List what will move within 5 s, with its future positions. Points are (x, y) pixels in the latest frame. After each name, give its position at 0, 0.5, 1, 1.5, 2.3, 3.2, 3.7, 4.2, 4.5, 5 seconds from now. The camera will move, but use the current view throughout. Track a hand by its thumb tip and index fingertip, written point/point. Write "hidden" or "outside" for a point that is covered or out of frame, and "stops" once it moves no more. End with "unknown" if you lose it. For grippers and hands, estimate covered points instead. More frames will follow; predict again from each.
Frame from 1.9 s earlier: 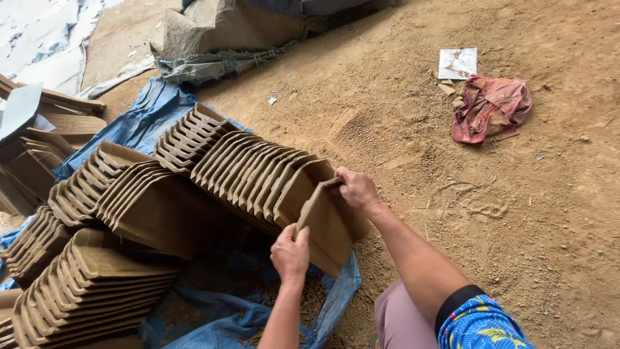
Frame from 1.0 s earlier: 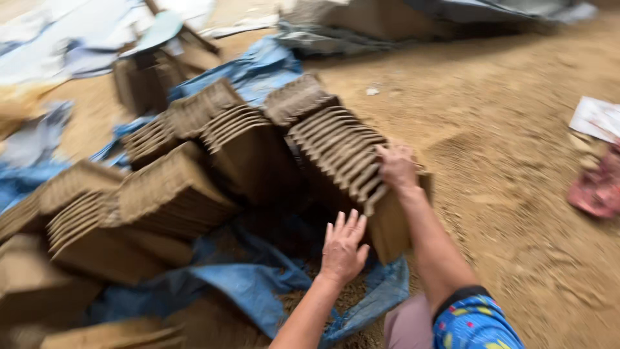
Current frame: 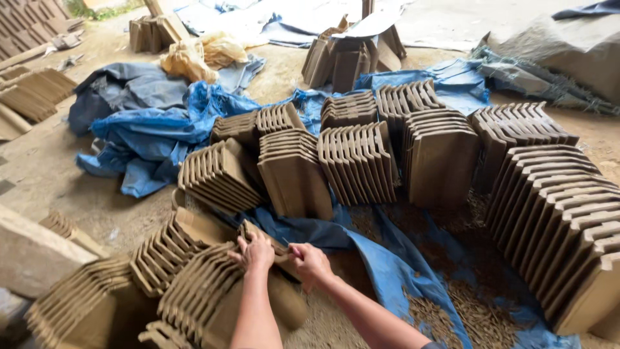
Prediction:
brown clay roof tile: (276, 252) (279, 255) (327, 252) (435, 322) (443, 323) (455, 308) (451, 304) (461, 309) (468, 313) (479, 309)
small knife with pink handle: hidden hidden hidden hidden (528, 317) (443, 299) (435, 294) (462, 277) (473, 271) (472, 277)
left hand: (267, 241)/(258, 234) (278, 248)/(293, 248) (308, 229)/(313, 226) (431, 273)/(433, 278) (430, 308)/(419, 264) (433, 305)/(433, 277) (429, 306)/(428, 279) (438, 312)/(437, 283) (450, 317)/(448, 285) (458, 325)/(457, 294)
right hand: (292, 256)/(289, 248) (294, 256)/(296, 250) (320, 231)/(320, 229) (446, 290)/(442, 296) (524, 342)/(535, 337) (457, 312)/(455, 311) (454, 306)/(449, 301) (476, 291)/(472, 283) (485, 287)/(483, 282) (491, 295)/(485, 295)

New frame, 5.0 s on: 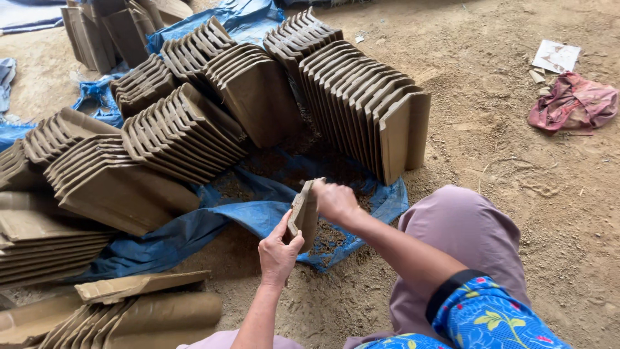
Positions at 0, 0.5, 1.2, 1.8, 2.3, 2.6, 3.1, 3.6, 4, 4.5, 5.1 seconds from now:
brown clay roof tile: (304, 215) (304, 218) (303, 223) (289, 226) (289, 225) (286, 226) (287, 224) (289, 224) (289, 232) (290, 231) (280, 237)
small knife with pink handle: (309, 186) (308, 193) (324, 182) (294, 203) (275, 219) (267, 232) (269, 238) (268, 241) (289, 206) (316, 185) (307, 204)
left hand: (301, 236)/(291, 212) (298, 238)/(287, 215) (297, 232)/(282, 213) (277, 237)/(269, 218) (271, 235)/(264, 217) (264, 239)/(259, 222) (266, 241)/(261, 222) (267, 241)/(261, 220) (272, 240)/(260, 217) (269, 239)/(262, 220) (261, 245)/(255, 219)
right hand: (321, 193)/(320, 195) (322, 198)/(318, 197) (325, 183)/(329, 192) (293, 201)/(295, 221) (274, 220)/(281, 239) (269, 234)/(282, 247) (270, 240)/(285, 252) (269, 245)/(281, 255) (288, 207)/(295, 221) (322, 192)/(324, 196) (313, 214)/(312, 216)

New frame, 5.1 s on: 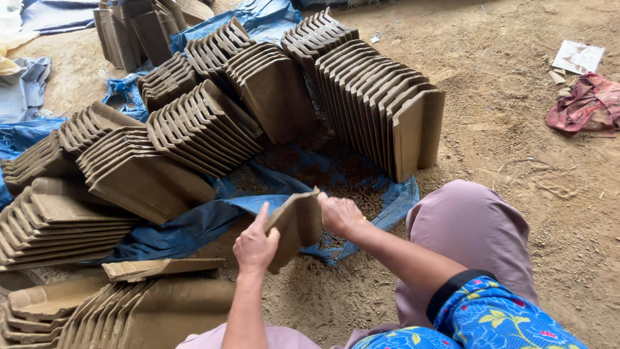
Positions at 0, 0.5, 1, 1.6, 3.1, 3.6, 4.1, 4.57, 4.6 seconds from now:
brown clay roof tile: (293, 225) (299, 233) (302, 236) (298, 237) (299, 240) (298, 240) (300, 237) (294, 233) (292, 231)
small knife with pink handle: (319, 195) (312, 218) (326, 216) (317, 216) (314, 232) (320, 220) hidden hidden hidden
left hand: (274, 231)/(269, 207) (298, 226)/(288, 224) (303, 239)/(292, 234) (303, 236)/(292, 231) (301, 235)/(293, 234) (307, 241)/(293, 238) (306, 247)/(291, 232) (275, 234)/(278, 229) (272, 234)/(276, 229)
right hand: (324, 204)/(324, 207) (325, 227)/(320, 223) (336, 222)/(334, 223) (328, 219)/(325, 221) (324, 238)/(323, 235) (327, 223)/(324, 224) (338, 225)/(340, 229) (333, 219)/(336, 216) (333, 215)/(335, 215)

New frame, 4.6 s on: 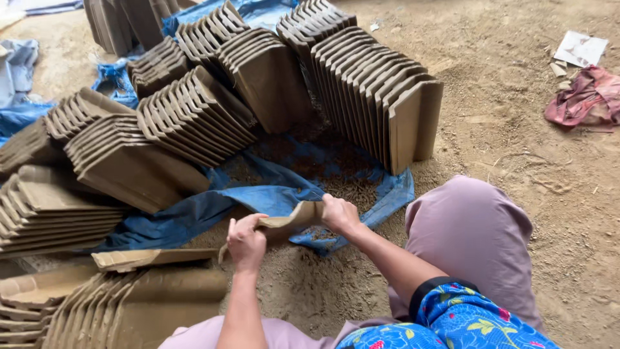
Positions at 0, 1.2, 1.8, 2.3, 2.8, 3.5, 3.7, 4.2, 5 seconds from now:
small knife with pink handle: hidden (318, 213) (340, 216) (295, 213) (305, 206) (316, 197) (322, 197) (311, 202) (304, 201)
left hand: (263, 225)/(268, 220) (269, 227)/(246, 222) (268, 230)/(247, 224) (274, 233)/(251, 223) (256, 229)/(237, 224) (243, 221)/(227, 226) (244, 218)/(228, 224) stops
right hand: (327, 208)/(329, 209) (328, 222)/(326, 220) (347, 218)/(345, 223) (302, 216)/(303, 218) (353, 231)/(354, 237) (317, 198)/(320, 204) (322, 198)/(324, 205) (310, 203)/(314, 211) (304, 201)/(310, 209)

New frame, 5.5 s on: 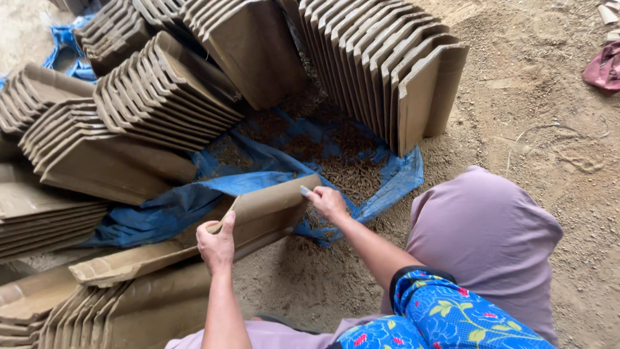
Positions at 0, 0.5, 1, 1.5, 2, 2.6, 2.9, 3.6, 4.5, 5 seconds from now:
brown clay roof tile: (266, 213) (267, 212) (270, 214) (273, 224) (284, 239) (299, 241) (298, 227) (303, 226) (306, 224) (309, 226)
small knife with pink handle: (307, 192) (322, 189) (318, 171) (331, 196) (344, 221) hidden hidden (285, 220) (352, 183) (311, 214)
left hand: (231, 215)/(216, 224) (230, 215)/(215, 226) (250, 219)/(226, 218) (269, 230)/(240, 219) (228, 222)/(218, 215) (278, 236)/(273, 235) (282, 254)/(284, 235) (277, 250)/(283, 239) (280, 253)/(284, 240) (288, 257)/(291, 245)
right hand: (307, 194)/(313, 201) (321, 189)/(325, 198) (314, 183)/(322, 178) (306, 212)/(309, 216) (341, 210)/(346, 231) (341, 255)/(340, 261) (350, 186)/(344, 195) (303, 228)/(302, 225) (353, 176)/(347, 195) (309, 208)/(303, 234)

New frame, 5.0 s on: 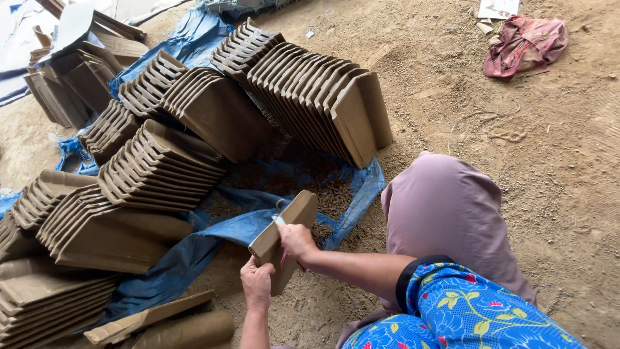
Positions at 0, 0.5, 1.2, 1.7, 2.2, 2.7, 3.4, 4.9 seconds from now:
brown clay roof tile: (285, 238) (290, 237) (279, 243) (280, 241) (278, 242) (267, 253) (264, 254) (269, 239)
small knife with pink handle: (281, 225) (308, 232) (324, 198) (279, 221) (250, 243) (304, 199) (363, 221) (275, 191)
left hand: (271, 269)/(273, 258) (266, 267)/(269, 265) (256, 276)/(254, 265) (267, 269)/(264, 256) (252, 253)/(254, 254) (226, 258)/(228, 266) (216, 263)/(219, 271) (260, 247)/(256, 237)
right hand: (278, 219)/(279, 244) (263, 249)/(274, 242) (323, 199)/(330, 202) (276, 216)/(276, 237) (252, 244)/(259, 242) (316, 206)/(314, 206) (337, 219)/(338, 223) (271, 199)/(281, 200)

